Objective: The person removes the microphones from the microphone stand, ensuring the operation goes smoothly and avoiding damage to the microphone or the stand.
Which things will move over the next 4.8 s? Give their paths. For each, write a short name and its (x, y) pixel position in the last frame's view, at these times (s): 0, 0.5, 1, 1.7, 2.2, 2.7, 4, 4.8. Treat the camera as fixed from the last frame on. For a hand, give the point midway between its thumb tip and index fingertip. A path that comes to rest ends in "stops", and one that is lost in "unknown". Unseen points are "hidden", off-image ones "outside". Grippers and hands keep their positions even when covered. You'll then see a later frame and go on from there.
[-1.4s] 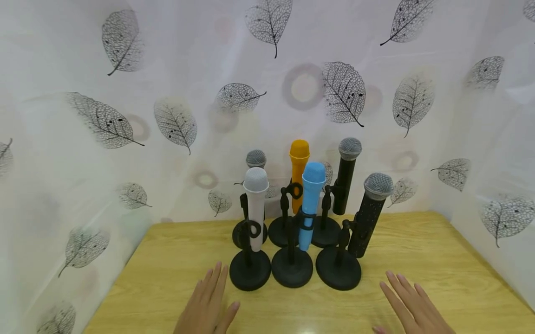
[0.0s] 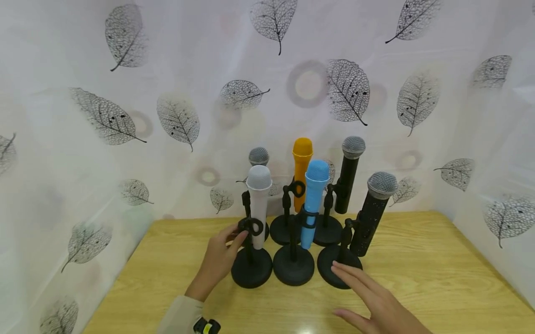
white microphone: (259, 204) (259, 206) (259, 213) (263, 228) (270, 240) (281, 249) (308, 258) (316, 259)
black microphone stand with ring clips: (251, 252) (251, 253) (251, 263) (252, 279) (258, 291) (267, 301) (286, 310) (291, 308)
left hand: (248, 230) (248, 232) (249, 239) (250, 256) (257, 270) (266, 281) (289, 287) (294, 278)
right hand: (332, 290) (322, 285) (315, 283) (311, 278) (311, 274) (304, 268) (304, 262) (310, 264)

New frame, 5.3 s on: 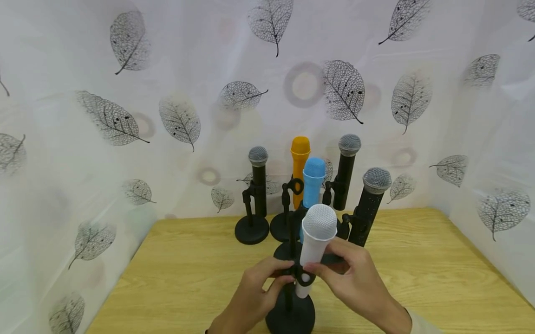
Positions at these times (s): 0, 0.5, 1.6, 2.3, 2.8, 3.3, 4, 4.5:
white microphone: (312, 250) (313, 250) (316, 242) (317, 236) (319, 230) (319, 227) (323, 222) (334, 217)
right hand: (307, 257) (307, 256) (310, 248) (312, 244) (312, 241) (313, 239) (316, 236) (326, 229)

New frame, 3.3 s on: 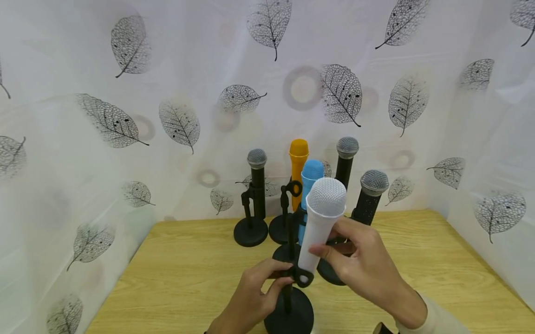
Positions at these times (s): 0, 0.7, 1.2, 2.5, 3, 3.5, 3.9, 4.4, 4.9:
white microphone: (317, 228) (321, 223) (331, 218) (361, 222) (380, 219) (397, 218) (402, 222) (403, 231) (404, 237)
black microphone stand with ring clips: (288, 299) (287, 299) (288, 298) (261, 293) (246, 286) (233, 279) (223, 273) (215, 267) (209, 262)
left hand: (292, 276) (291, 276) (292, 276) (261, 270) (244, 262) (229, 255) (218, 248) (207, 241) (201, 236)
right hand: (311, 240) (313, 237) (324, 230) (356, 232) (379, 229) (397, 225) (404, 224) (402, 227) (405, 229)

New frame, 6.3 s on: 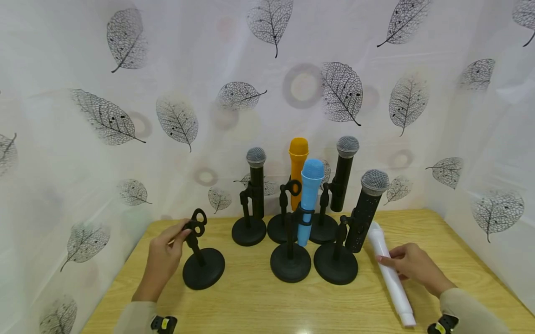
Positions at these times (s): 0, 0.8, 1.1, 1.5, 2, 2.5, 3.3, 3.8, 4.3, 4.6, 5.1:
left hand: (189, 227) (187, 226) (188, 226) (187, 226) (178, 244) (205, 263) (238, 243) (240, 208) (243, 193) stops
right hand: (383, 260) (379, 263) (379, 263) (382, 261) (387, 255) (388, 257) (353, 275) (329, 279) (314, 278) (310, 277) (306, 275)

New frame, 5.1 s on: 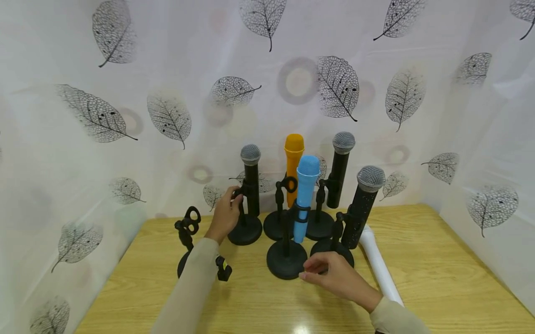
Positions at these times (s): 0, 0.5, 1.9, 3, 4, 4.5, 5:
black microphone with silver mesh head: (252, 180) (251, 185) (254, 207) (262, 231) (279, 246) (289, 251) (301, 255)
black microphone stand with round base: (242, 215) (242, 222) (242, 246) (247, 272) (261, 288) (268, 294) (278, 299)
left hand: (241, 191) (241, 197) (242, 220) (250, 245) (266, 261) (275, 266) (286, 271)
right hand: (302, 272) (302, 272) (306, 269) (306, 259) (303, 249) (299, 250) (300, 255)

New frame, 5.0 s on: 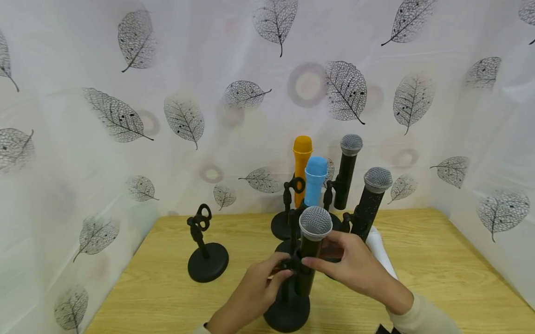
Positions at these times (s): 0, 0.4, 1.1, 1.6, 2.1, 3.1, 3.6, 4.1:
left hand: (293, 267) (299, 270) (302, 268) (303, 272) (301, 271) (299, 273) stops

